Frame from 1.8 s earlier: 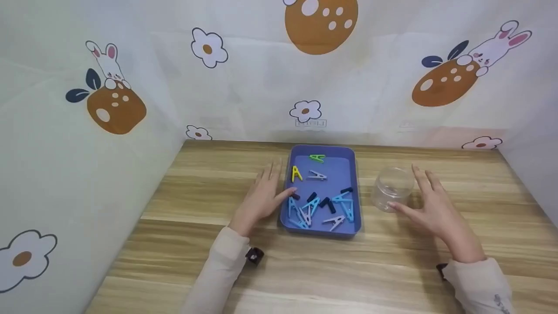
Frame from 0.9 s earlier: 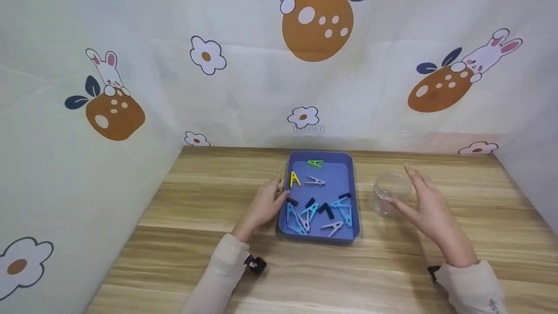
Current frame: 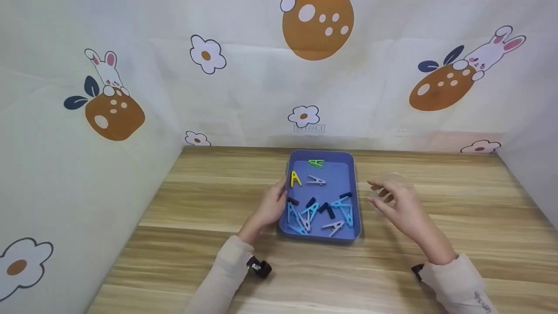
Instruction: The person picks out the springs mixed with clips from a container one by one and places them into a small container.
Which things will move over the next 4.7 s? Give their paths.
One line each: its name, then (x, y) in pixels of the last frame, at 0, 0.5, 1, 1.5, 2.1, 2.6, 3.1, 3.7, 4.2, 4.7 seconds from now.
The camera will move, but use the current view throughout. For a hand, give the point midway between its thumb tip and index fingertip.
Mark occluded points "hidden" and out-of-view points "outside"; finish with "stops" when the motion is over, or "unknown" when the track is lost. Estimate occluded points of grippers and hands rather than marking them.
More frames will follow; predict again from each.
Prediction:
small black spring: (330, 213) (330, 213) (330, 213) (330, 213) (330, 213) (330, 213) (329, 212) (329, 209) (331, 206) (334, 202)
right hand: (364, 193) (346, 201) (335, 205) (333, 212) (329, 214) (328, 215) (326, 216) (324, 213) (326, 211) (331, 207)

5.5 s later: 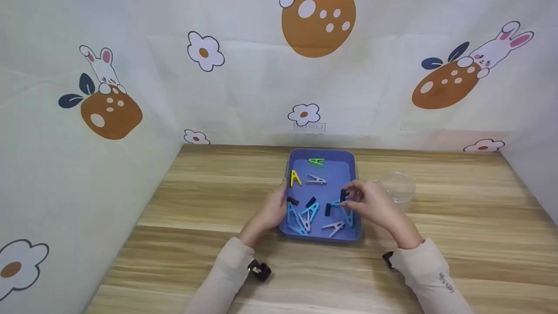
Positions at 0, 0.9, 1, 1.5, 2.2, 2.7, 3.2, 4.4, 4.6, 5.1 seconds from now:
small black spring: (344, 195) (358, 185) (359, 184) (365, 181) (375, 179) (383, 177) (388, 176) (400, 179) stops
right hand: (339, 200) (352, 189) (354, 188) (361, 185) (370, 183) (378, 182) (385, 181) (396, 183) stops

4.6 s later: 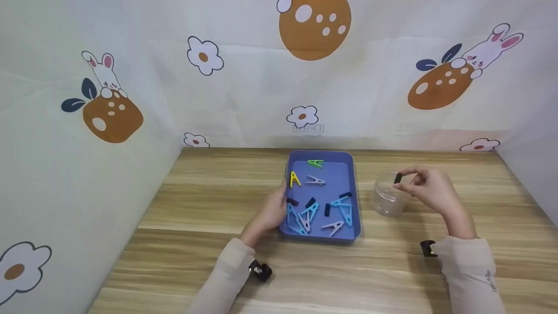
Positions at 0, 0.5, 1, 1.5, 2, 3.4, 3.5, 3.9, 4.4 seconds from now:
small black spring: (398, 178) (399, 180) (399, 182) (398, 183) (373, 194) stops
right hand: (394, 182) (395, 185) (396, 187) (395, 187) (396, 185) (377, 184) (374, 184) (365, 187) (356, 191)

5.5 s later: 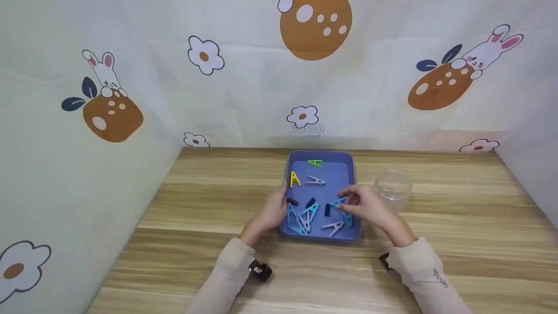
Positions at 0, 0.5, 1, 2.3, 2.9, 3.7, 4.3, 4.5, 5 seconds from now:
small black spring: (328, 210) (328, 210) (328, 210) (326, 211) (326, 209) (328, 202) (333, 197) (336, 195) (343, 189)
right hand: (334, 205) (325, 210) (326, 212) (323, 215) (323, 213) (324, 207) (330, 202) (333, 199) (339, 194)

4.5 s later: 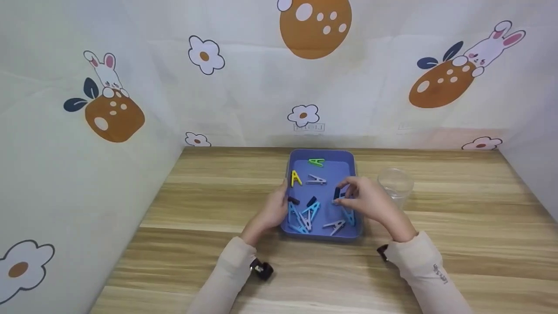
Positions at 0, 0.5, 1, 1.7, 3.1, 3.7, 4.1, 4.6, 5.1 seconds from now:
small black spring: (337, 194) (344, 187) (350, 184) (359, 178) (378, 174) (385, 173) (391, 173) (395, 174) (398, 175)
right hand: (334, 198) (340, 192) (347, 189) (356, 184) (374, 178) (382, 178) (387, 178) (391, 178) (393, 180)

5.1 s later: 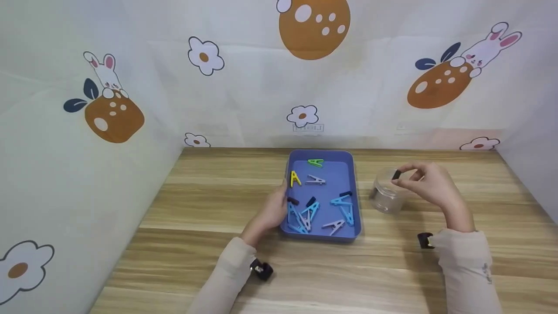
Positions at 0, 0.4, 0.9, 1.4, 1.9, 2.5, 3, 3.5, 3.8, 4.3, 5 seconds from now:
small black spring: (397, 175) (398, 177) (398, 179) (397, 180) (397, 181) (396, 182) (378, 199) (378, 199) (378, 199) (378, 199) hidden
right hand: (392, 180) (394, 181) (394, 183) (394, 185) (393, 186) (391, 186) (394, 183) (392, 181) (384, 181) (369, 181) (348, 185)

